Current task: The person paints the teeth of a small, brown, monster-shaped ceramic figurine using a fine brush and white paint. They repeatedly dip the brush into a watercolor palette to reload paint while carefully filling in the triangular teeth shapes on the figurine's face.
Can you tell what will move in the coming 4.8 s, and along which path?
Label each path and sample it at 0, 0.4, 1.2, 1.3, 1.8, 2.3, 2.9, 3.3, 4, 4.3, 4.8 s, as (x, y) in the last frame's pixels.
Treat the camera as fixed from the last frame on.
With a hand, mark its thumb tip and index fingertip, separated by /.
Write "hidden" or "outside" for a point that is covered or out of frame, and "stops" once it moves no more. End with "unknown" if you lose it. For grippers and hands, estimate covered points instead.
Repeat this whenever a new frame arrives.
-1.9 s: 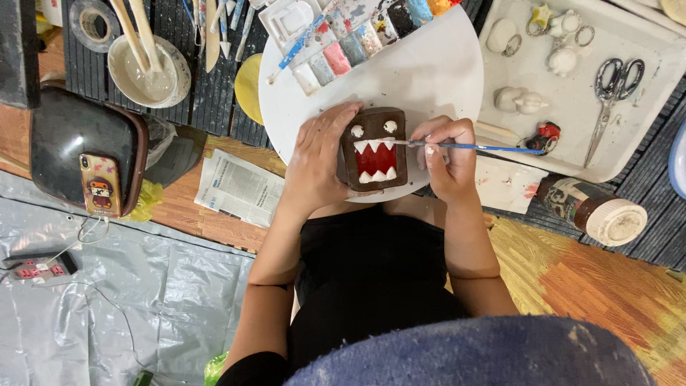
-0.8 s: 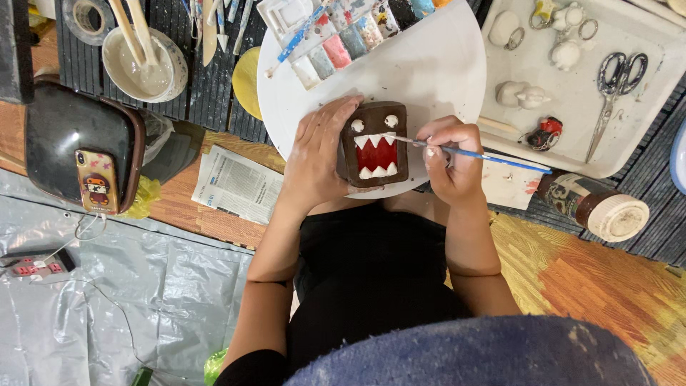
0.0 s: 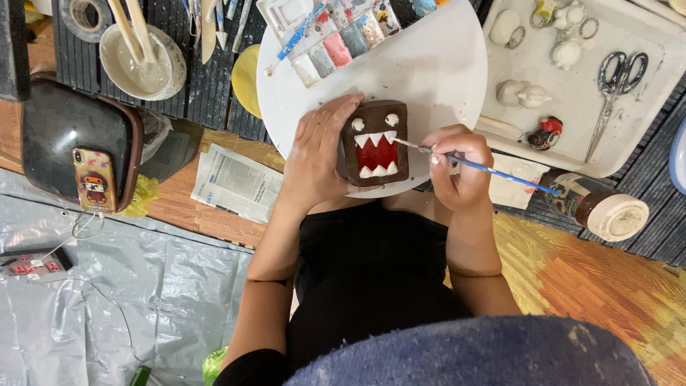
fine blue-handled paintbrush: (475, 165) (485, 163) (473, 139) (477, 136) (475, 135) (466, 134) (473, 131) (475, 115) (480, 116) (474, 115) (468, 137)
left hand: (379, 169)/(353, 99) (382, 177)/(353, 102) (406, 180)/(326, 120) (394, 188)/(324, 124) (379, 177)/(336, 73) (387, 181)/(340, 76) stops
right hand: (433, 150)/(443, 145) (446, 147)/(454, 141) (444, 123)/(449, 130) (448, 119)/(452, 126) (447, 122)/(450, 119) (433, 122)/(426, 120) (437, 120)/(434, 118) (428, 106)/(428, 107) (438, 107)/(437, 103) (430, 104)/(432, 105) (432, 124)/(427, 115)

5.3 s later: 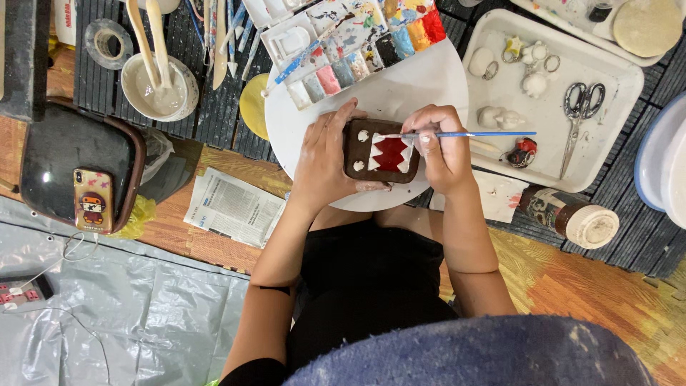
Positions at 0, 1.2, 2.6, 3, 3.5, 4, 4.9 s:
fine blue-handled paintbrush: (461, 134) (476, 138) outside (469, 52) (469, 135) (455, 162) (450, 166)
right hand: (425, 131)/(420, 125) (436, 131)/(432, 127) outside (419, 53)/(425, 50) (438, 129)/(438, 125) (425, 151)/(422, 141) (423, 156)/(422, 147)

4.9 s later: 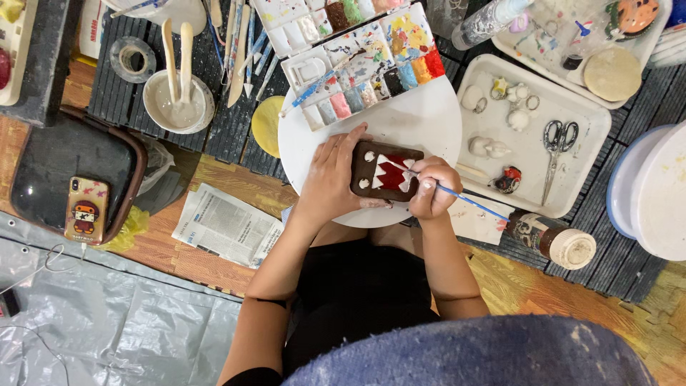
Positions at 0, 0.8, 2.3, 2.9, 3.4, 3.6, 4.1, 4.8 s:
right hand: (426, 179)/(423, 173) (429, 178)/(423, 173) (431, 176)/(422, 171) (428, 178)/(419, 173) (433, 179)/(423, 175) (425, 183)/(416, 180) (428, 181)/(419, 178) (422, 186)/(412, 184)

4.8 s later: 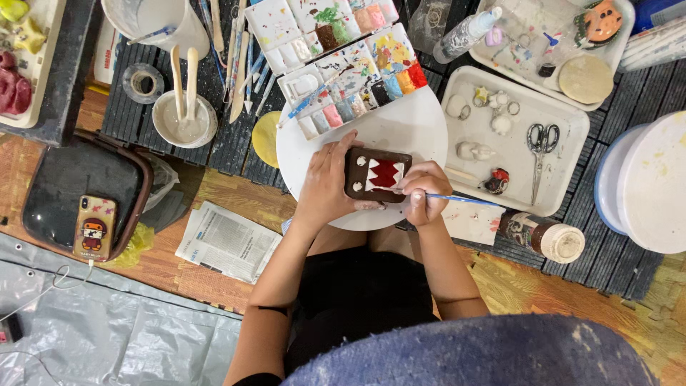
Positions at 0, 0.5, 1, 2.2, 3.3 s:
fine blue-handled paintbrush: (434, 196) (429, 201) (430, 196) (458, 195) (482, 196)
right hand: (413, 187)/(405, 188) (407, 192)/(402, 192) (411, 188)/(405, 188) (432, 182)/(426, 186) (450, 177)/(439, 172)

